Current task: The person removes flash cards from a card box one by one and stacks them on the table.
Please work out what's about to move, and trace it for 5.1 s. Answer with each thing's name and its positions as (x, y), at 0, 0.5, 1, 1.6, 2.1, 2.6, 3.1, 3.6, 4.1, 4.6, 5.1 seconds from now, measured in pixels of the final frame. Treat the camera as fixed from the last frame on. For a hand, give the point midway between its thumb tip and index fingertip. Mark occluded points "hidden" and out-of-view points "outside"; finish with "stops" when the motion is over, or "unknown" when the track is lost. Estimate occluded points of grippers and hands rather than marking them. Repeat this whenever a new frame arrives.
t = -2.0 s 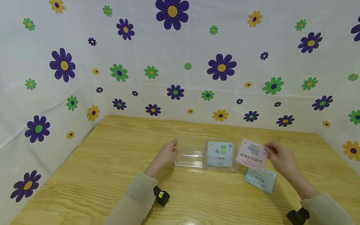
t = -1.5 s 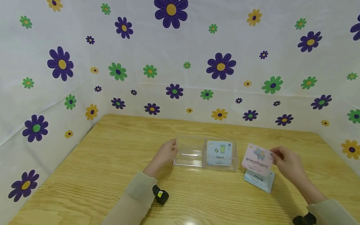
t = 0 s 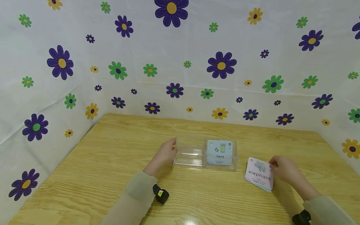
right hand: (260, 163) (260, 164) (259, 164) (258, 162) (252, 156) (240, 152) (227, 146) (219, 144) stops

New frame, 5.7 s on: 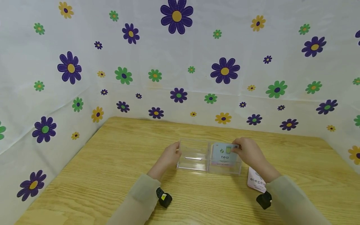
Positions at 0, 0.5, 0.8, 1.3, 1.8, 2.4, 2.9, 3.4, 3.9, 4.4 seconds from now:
blue tea flash card: (225, 154) (227, 152) (227, 151) (227, 150) (232, 147) (246, 151) (259, 157) (262, 165) (262, 173) (263, 176)
right hand: (223, 147) (225, 144) (225, 142) (227, 141) (232, 140) (245, 144) (258, 150) (261, 158) (261, 165) (260, 165)

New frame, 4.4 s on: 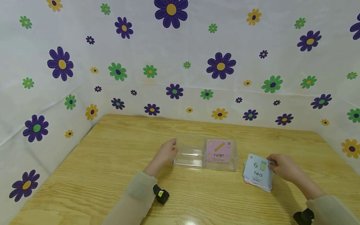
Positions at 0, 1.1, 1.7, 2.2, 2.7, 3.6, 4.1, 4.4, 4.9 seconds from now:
blue tea flash card: (259, 171) (257, 172) (257, 174) (254, 177) stops
right hand: (256, 161) (255, 163) (254, 164) (256, 162) (250, 158) (225, 144) (220, 142) stops

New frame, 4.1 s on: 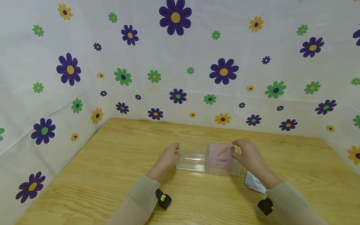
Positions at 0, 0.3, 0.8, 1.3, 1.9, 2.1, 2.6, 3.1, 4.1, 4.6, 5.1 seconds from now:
pink ruler flash card: (222, 156) (222, 156) (222, 157) (222, 156) (222, 156) (223, 155) (225, 154) (226, 152) (241, 151) (256, 161) (259, 171)
right hand: (223, 147) (221, 148) (221, 149) (222, 148) (222, 148) (222, 148) (224, 146) (227, 142) (242, 142) (256, 152) (259, 160)

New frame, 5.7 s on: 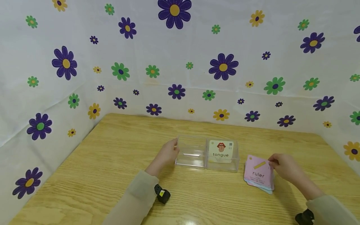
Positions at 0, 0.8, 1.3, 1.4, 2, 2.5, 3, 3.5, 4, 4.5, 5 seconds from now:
pink ruler flash card: (259, 171) (258, 174) (258, 174) (259, 175) (258, 180) stops
right hand: (258, 160) (257, 163) (257, 163) (257, 163) (256, 158) (242, 151) (227, 143) (220, 144) (221, 143) (222, 143) (224, 143)

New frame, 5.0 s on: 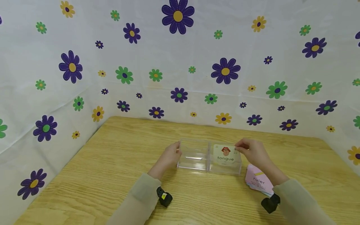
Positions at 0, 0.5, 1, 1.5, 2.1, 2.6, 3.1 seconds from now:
yellow tongue flash card: (226, 156) (228, 152) (236, 150) (254, 160) (261, 173) stops
right hand: (226, 146) (230, 143) (239, 140) (256, 149) (261, 161) (262, 163) (261, 165)

